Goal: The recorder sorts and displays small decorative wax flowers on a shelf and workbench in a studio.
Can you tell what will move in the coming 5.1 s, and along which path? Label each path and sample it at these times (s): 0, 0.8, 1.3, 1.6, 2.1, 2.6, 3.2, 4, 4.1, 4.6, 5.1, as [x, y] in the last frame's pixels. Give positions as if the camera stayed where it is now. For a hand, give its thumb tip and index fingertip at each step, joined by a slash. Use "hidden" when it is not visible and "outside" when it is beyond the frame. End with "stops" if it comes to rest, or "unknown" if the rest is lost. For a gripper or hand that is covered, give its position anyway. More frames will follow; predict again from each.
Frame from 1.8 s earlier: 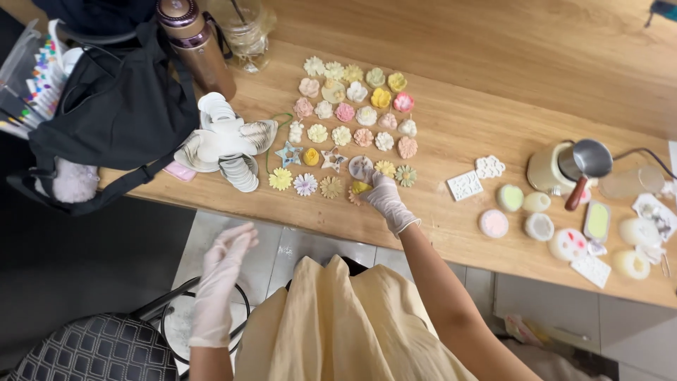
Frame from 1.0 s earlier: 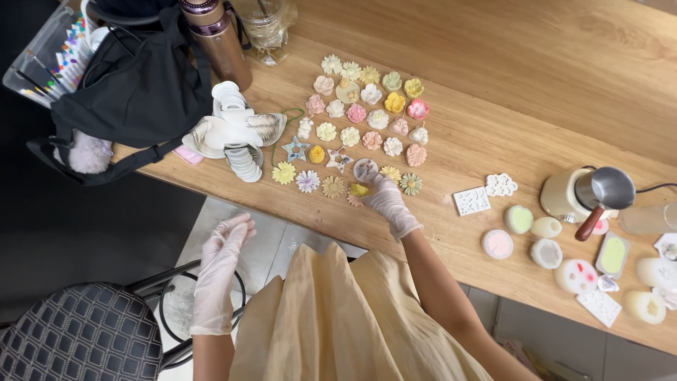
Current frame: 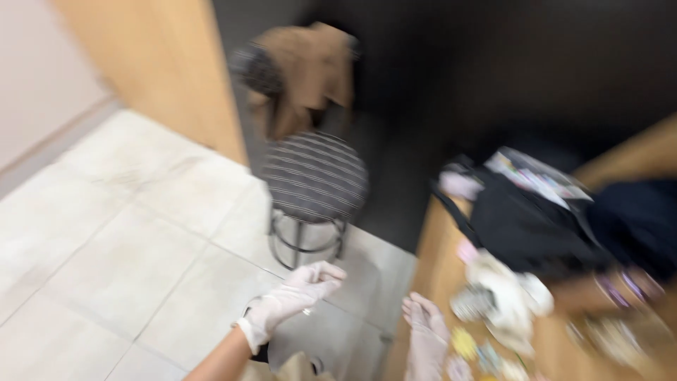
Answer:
left hand: [339, 283]/[344, 277] outside/[7, 214] outside outside outside outside outside unknown
right hand: [416, 302]/[414, 294] [173, 160]/[170, 160] outside outside outside outside outside unknown

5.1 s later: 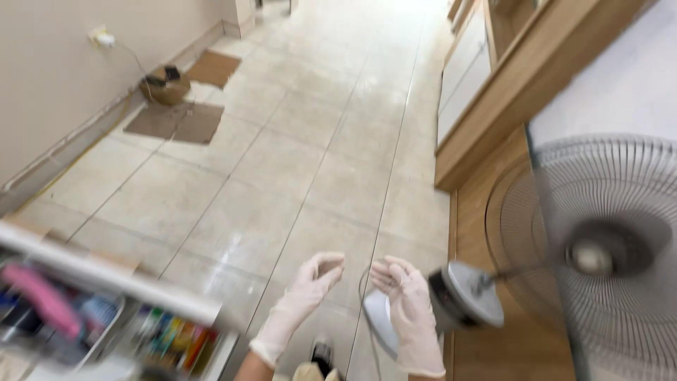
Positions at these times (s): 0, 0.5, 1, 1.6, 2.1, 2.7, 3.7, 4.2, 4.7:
left hand: [339, 273]/[340, 260] [330, 165]/[329, 159] [347, 83]/[347, 86] [385, 49]/[383, 59] [390, 34]/[391, 44] [423, 21]/[420, 25] outside outside outside
right hand: [396, 267]/[388, 260] [380, 151]/[374, 152] [395, 87]/[388, 93] [367, 72]/[366, 74] [399, 40]/[395, 45] outside outside outside outside

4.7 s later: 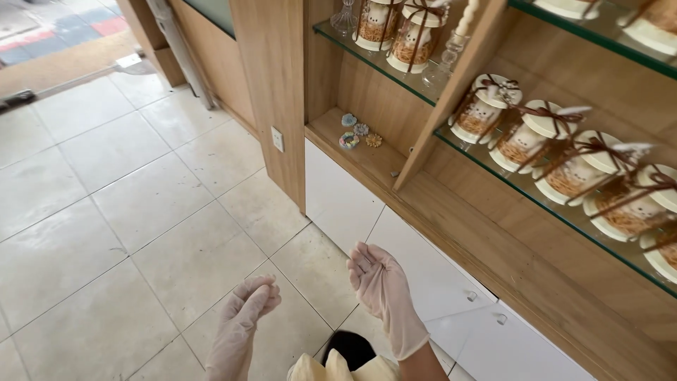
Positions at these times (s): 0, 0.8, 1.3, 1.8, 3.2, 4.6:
blue ring-shaped wax wreath with colorful flowers: [348, 140] [348, 140] [348, 140] [351, 135] [178, 193] outside
left hand: [262, 289]/[271, 283] [257, 170]/[259, 165] [272, 123]/[278, 121] [277, 99]/[284, 102] [197, 204]/[229, 225] outside
right hand: [374, 248]/[363, 247] [336, 153]/[358, 159] [336, 153]/[360, 166] [345, 147]/[363, 155] [184, 226]/[224, 263] outside

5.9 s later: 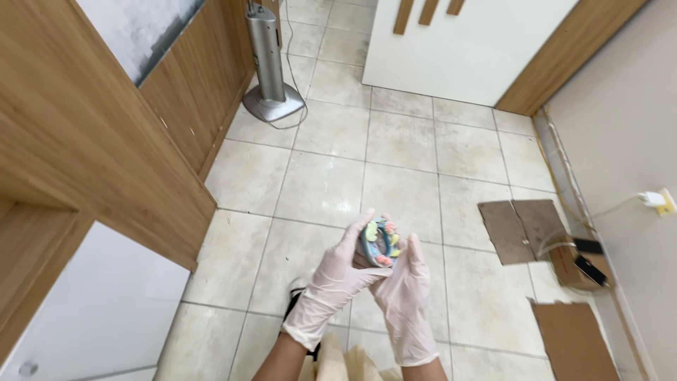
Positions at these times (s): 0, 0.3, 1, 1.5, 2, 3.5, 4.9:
blue ring-shaped wax wreath with colorful flowers: [379, 243] [363, 179] [347, 80] [359, 12] outside outside outside
left hand: [392, 269]/[369, 210] [369, 199]/[352, 147] [357, 88]/[336, 62] [371, 14]/outside outside outside outside
right hand: [414, 237]/[381, 216] [395, 176]/[370, 163] [369, 70]/[352, 74] [376, 6]/[362, 11] outside outside outside

